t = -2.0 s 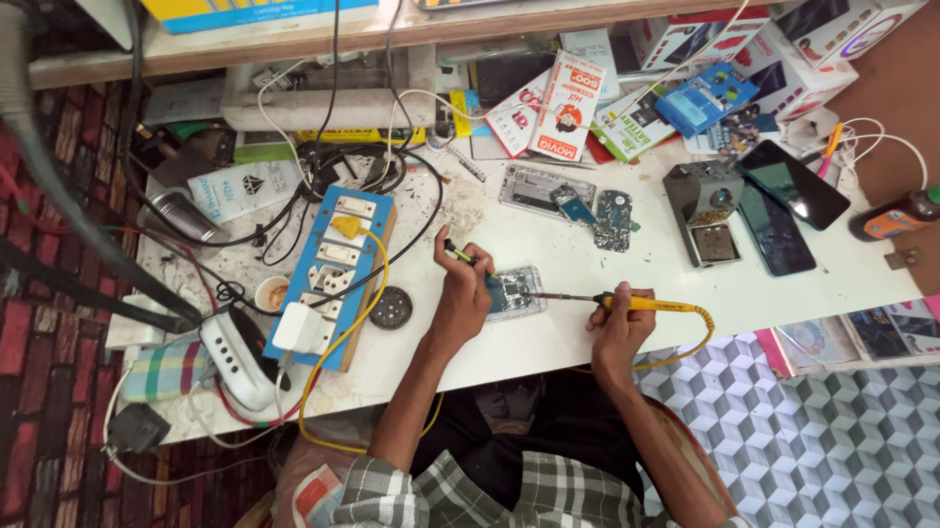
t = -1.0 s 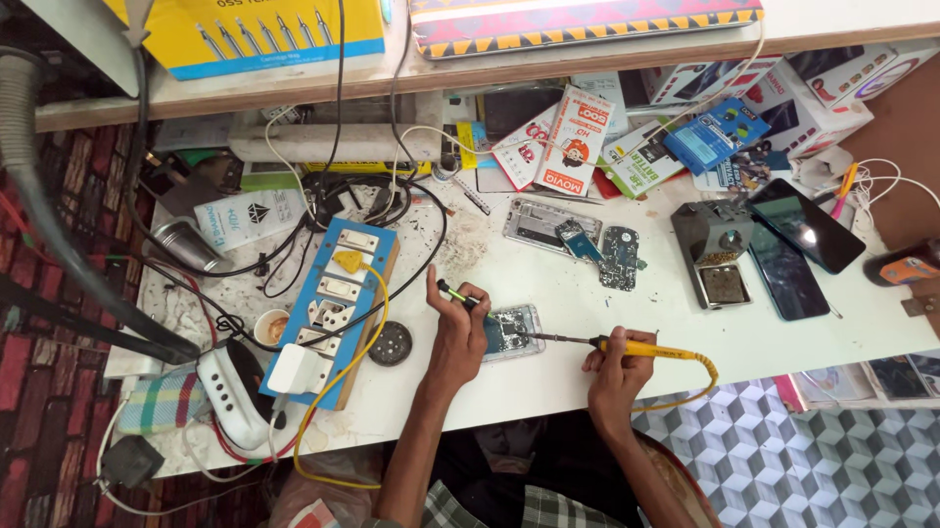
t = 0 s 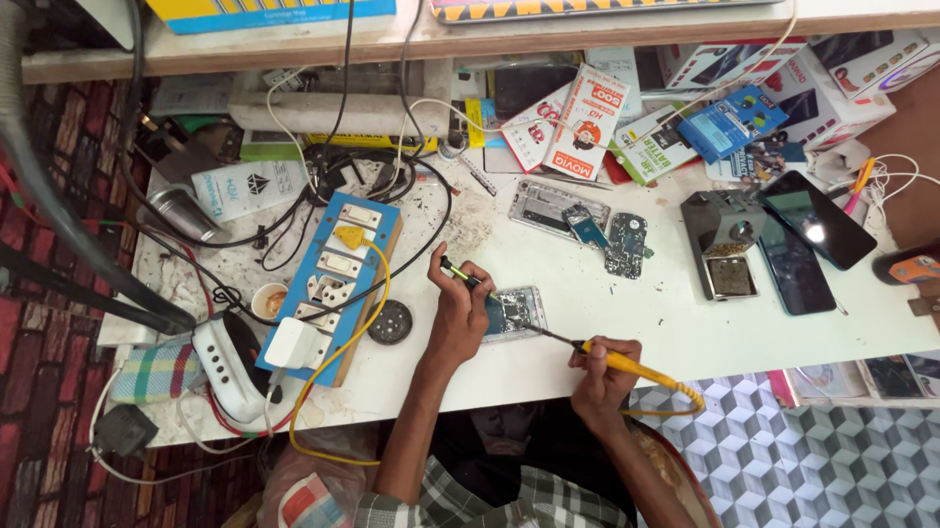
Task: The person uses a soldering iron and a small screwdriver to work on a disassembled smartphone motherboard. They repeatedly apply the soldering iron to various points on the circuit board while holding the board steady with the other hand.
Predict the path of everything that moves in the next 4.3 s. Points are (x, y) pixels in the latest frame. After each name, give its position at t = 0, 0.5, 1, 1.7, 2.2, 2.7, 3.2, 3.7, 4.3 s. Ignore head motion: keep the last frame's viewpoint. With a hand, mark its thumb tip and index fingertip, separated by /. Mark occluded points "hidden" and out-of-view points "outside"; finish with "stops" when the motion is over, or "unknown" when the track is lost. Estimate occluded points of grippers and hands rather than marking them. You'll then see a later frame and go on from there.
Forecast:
yellow soldering iron: (602, 355) (612, 352) (610, 336) (611, 347) (597, 350) (566, 364) (565, 407) (556, 419) (608, 372)
right hand: (598, 346)/(601, 342) (610, 342)/(613, 345) (611, 323)/(611, 333) (608, 331)/(609, 338) (577, 340)/(581, 340) (543, 356)/(554, 350) (548, 388)/(558, 378) (545, 406)/(553, 392) (596, 368)/(604, 356)

